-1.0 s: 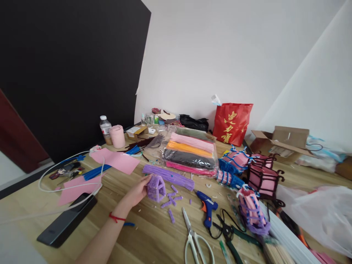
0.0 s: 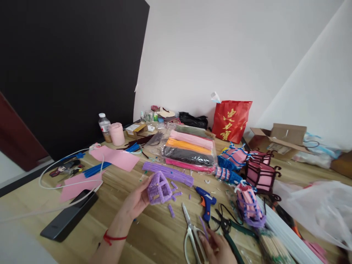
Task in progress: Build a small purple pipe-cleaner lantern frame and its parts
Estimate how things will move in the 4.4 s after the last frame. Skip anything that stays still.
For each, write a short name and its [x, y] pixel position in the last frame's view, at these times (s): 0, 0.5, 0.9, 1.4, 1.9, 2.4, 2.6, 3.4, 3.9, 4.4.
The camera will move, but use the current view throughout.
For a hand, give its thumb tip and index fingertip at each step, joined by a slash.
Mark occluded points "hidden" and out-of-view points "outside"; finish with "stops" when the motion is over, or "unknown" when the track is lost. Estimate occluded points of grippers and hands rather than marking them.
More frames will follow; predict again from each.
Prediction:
purple pipe-cleaner lantern frame: [159, 188] [157, 198] [160, 199] [162, 200] [162, 201] [161, 205] [162, 205] [159, 204] [165, 203] [176, 201]
long purple pipe-cleaner piece: [204, 227] [191, 245] stops
short purple pipe-cleaner piece: [171, 211] [174, 207] [172, 197] [167, 202] hidden hidden hidden hidden hidden hidden
left hand: [151, 179]/[154, 175] [153, 184]/[157, 181] [159, 183]/[161, 181] [162, 183]/[165, 180] [163, 183]/[164, 188] [166, 187]/[162, 196] [165, 187]/[163, 197] [160, 188]/[160, 194] [164, 190]/[164, 188] [175, 210]/[171, 193]
right hand: [204, 234]/[206, 231] [179, 213]/[175, 213] [181, 204]/[172, 202] [171, 204]/[165, 201] [165, 206]/[159, 205] [161, 207]/[160, 221] [162, 208]/[159, 208] [160, 214]/[154, 210] [171, 209]/[167, 204] [183, 207]/[179, 205]

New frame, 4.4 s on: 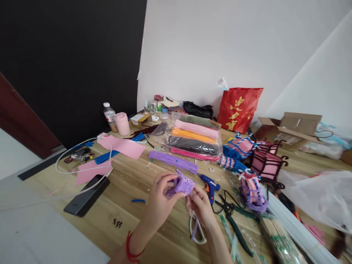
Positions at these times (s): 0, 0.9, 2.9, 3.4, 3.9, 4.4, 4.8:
purple pipe-cleaner lantern frame: [182, 186] [181, 187] [169, 183] [171, 186] [170, 192] [178, 194] [179, 192]
left hand: [181, 194]/[178, 179] [179, 187]/[178, 184] [162, 174]/[165, 172] unknown
right hand: [189, 191]/[185, 190] [190, 190]/[185, 187] [180, 186]/[173, 182] [181, 196]/[170, 186] [177, 193]/[170, 192] [186, 185]/[182, 185] [186, 192]/[183, 185]

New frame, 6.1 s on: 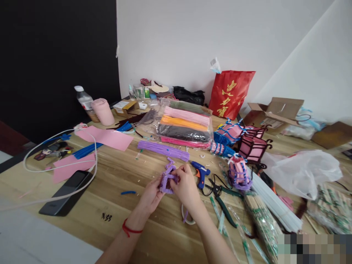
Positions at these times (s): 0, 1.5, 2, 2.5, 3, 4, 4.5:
purple pipe-cleaner lantern frame: [168, 180] [162, 181] [161, 183] [161, 181] [161, 181] [156, 182] [156, 181]
short purple pipe-cleaner piece: hidden [171, 180] [164, 180] hidden hidden hidden hidden
left hand: [164, 177]/[166, 176] [156, 175]/[158, 175] [156, 176]/[159, 176] [156, 174]/[159, 177] [156, 175]/[160, 177] [150, 176]/[154, 177] [151, 175]/[153, 176]
right hand: [174, 180]/[170, 176] [177, 185]/[168, 185] [169, 182]/[161, 183] [165, 184]/[159, 181] [165, 183]/[158, 181] [171, 171]/[166, 165] [177, 163]/[174, 161]

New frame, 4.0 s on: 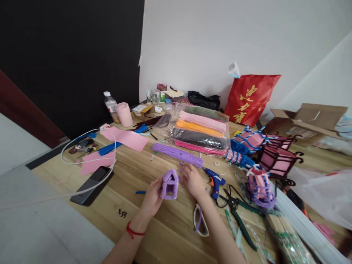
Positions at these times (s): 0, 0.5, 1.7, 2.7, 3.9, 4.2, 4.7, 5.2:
purple pipe-cleaner lantern frame: [170, 185] [170, 184] [186, 185] [194, 183] [186, 186] [184, 187] [183, 187] [181, 187]
left hand: [165, 178]/[168, 179] [165, 178]/[167, 179] [182, 177]/[183, 180] [190, 176]/[192, 177] [182, 176]/[186, 179] [181, 176]/[185, 181] [179, 177]/[182, 180] [177, 177]/[180, 178]
right hand: [185, 175]/[180, 169] [192, 169]/[189, 165] [197, 184]/[191, 179] [200, 177]/[206, 169] [193, 181]/[191, 172] [191, 181]/[189, 172] [190, 181]/[187, 172] [188, 181]/[185, 171]

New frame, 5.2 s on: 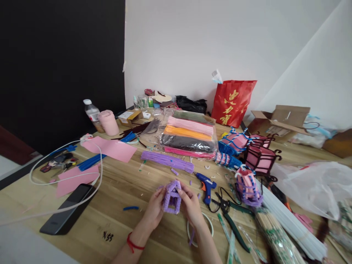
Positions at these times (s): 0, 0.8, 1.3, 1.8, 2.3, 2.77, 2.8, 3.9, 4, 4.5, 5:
purple pipe-cleaner lantern frame: [172, 198] [164, 195] [166, 192] [168, 193] [171, 197] [170, 196] [170, 196] [172, 191] [173, 191] [176, 195] [175, 197]
short purple pipe-cleaner piece: [174, 172] [176, 172] [178, 190] hidden hidden hidden hidden hidden hidden hidden hidden
left hand: [168, 188]/[171, 188] [160, 186]/[163, 190] [161, 183]/[164, 187] [163, 184]/[167, 185] [166, 185]/[170, 188] [166, 184]/[170, 185] [166, 184]/[170, 185] [168, 186]/[169, 185] [168, 186]/[170, 184] stops
right hand: [179, 191]/[176, 180] [178, 176]/[176, 176] [183, 195]/[174, 192] [181, 193]/[177, 197] [176, 196]/[175, 184] [177, 196]/[175, 184] [177, 196]/[175, 184] [183, 185]/[177, 176] [183, 186]/[177, 175] [181, 198]/[176, 179] [181, 201]/[180, 179]

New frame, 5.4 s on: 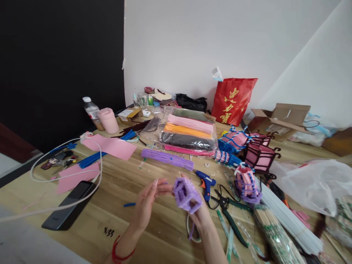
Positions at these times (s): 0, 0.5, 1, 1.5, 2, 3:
purple pipe-cleaner lantern frame: [187, 196] [196, 203] [170, 193] [169, 196] [174, 198] [172, 195]
left hand: [156, 184]/[165, 181] [159, 187]/[165, 188] [163, 183]/[169, 181] [166, 187]/[169, 183] [170, 189]/[171, 185] [168, 188]/[168, 185]
right hand: [186, 192]/[183, 178] [189, 192]/[180, 188] [175, 198]/[181, 175] [177, 191]/[176, 180] [179, 190]/[176, 181] [177, 196]/[175, 185]

